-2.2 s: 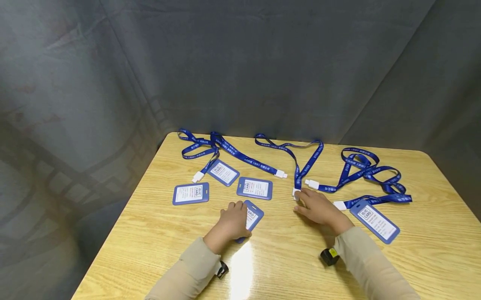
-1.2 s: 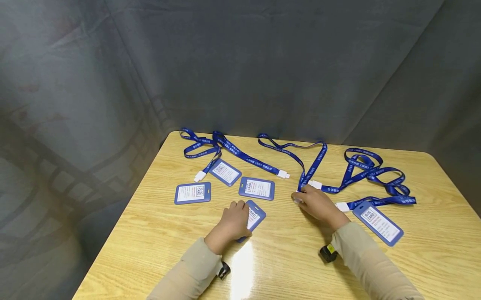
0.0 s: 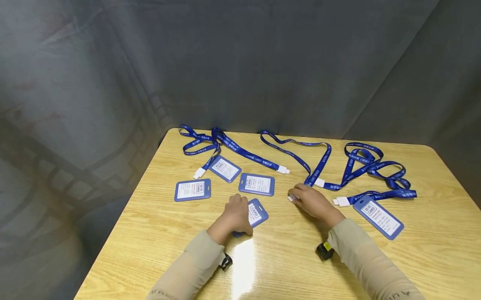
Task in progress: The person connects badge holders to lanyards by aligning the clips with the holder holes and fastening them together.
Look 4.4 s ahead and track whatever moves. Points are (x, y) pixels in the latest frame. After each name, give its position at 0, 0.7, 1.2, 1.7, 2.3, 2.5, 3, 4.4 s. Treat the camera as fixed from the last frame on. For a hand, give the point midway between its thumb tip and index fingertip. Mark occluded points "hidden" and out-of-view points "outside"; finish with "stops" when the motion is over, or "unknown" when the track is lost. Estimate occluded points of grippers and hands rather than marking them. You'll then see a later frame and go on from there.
blue lanyard with white clip: (305, 164) (301, 169) (300, 170) (299, 173) (298, 173) (297, 173) (296, 173) (294, 176)
left hand: (250, 223) (250, 226) (250, 224) (251, 221) (253, 217) (253, 216) (254, 216) (258, 219)
right hand: (294, 199) (288, 203) (288, 205) (288, 206) (284, 207) (284, 207) (283, 207) (279, 214)

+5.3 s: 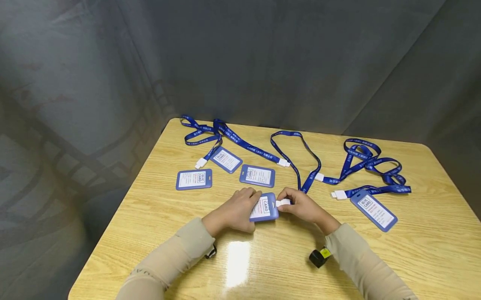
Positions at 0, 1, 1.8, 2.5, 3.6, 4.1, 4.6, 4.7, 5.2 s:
blue badge holder with white card: (259, 208) (262, 208) (262, 208) (260, 208) (260, 209) (259, 210) (257, 213) (258, 214) (260, 219)
left hand: (260, 210) (262, 209) (262, 209) (262, 210) (261, 210) (260, 212) (259, 216) (259, 216) (261, 220)
right hand: (281, 207) (284, 203) (284, 204) (282, 205) (280, 205) (280, 207) (282, 215) (281, 217) (284, 224)

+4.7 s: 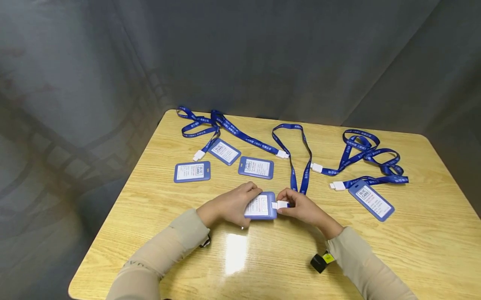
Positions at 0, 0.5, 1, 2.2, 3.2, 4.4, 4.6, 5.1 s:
left hand: (258, 208) (261, 212) (262, 215) (262, 209) (261, 207) (257, 206) (256, 205) (252, 200)
right hand: (281, 208) (284, 215) (284, 221) (284, 214) (284, 213) (294, 210) (299, 206) (306, 204)

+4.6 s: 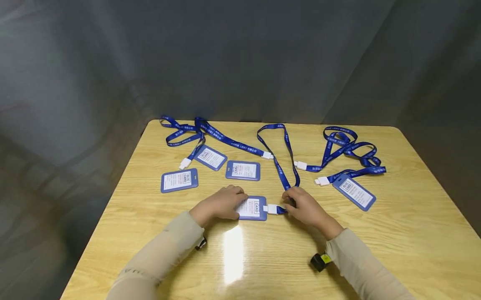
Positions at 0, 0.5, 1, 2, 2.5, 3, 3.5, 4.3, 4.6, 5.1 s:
left hand: (245, 207) (241, 203) (236, 199) (229, 194) (226, 193) (222, 192) (219, 191) (214, 190) (212, 189) (209, 187)
right hand: (286, 204) (293, 202) (299, 200) (308, 198) (309, 197) (313, 196) (316, 196) (320, 195) (321, 193) (324, 191)

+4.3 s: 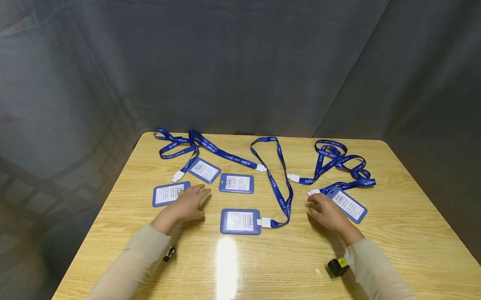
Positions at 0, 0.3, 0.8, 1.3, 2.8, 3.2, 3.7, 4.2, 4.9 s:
blue badge holder with white card: (171, 194) (171, 194) (171, 194) (171, 194) (172, 192) (172, 196) (174, 198) (176, 205) (181, 202)
left hand: (208, 203) (206, 202) (203, 200) (200, 199) (184, 196) (185, 197) (182, 201) (185, 206) (187, 203)
right hand: (313, 208) (314, 205) (317, 204) (319, 200) (321, 195) (319, 195) (317, 198) (314, 198) (312, 197)

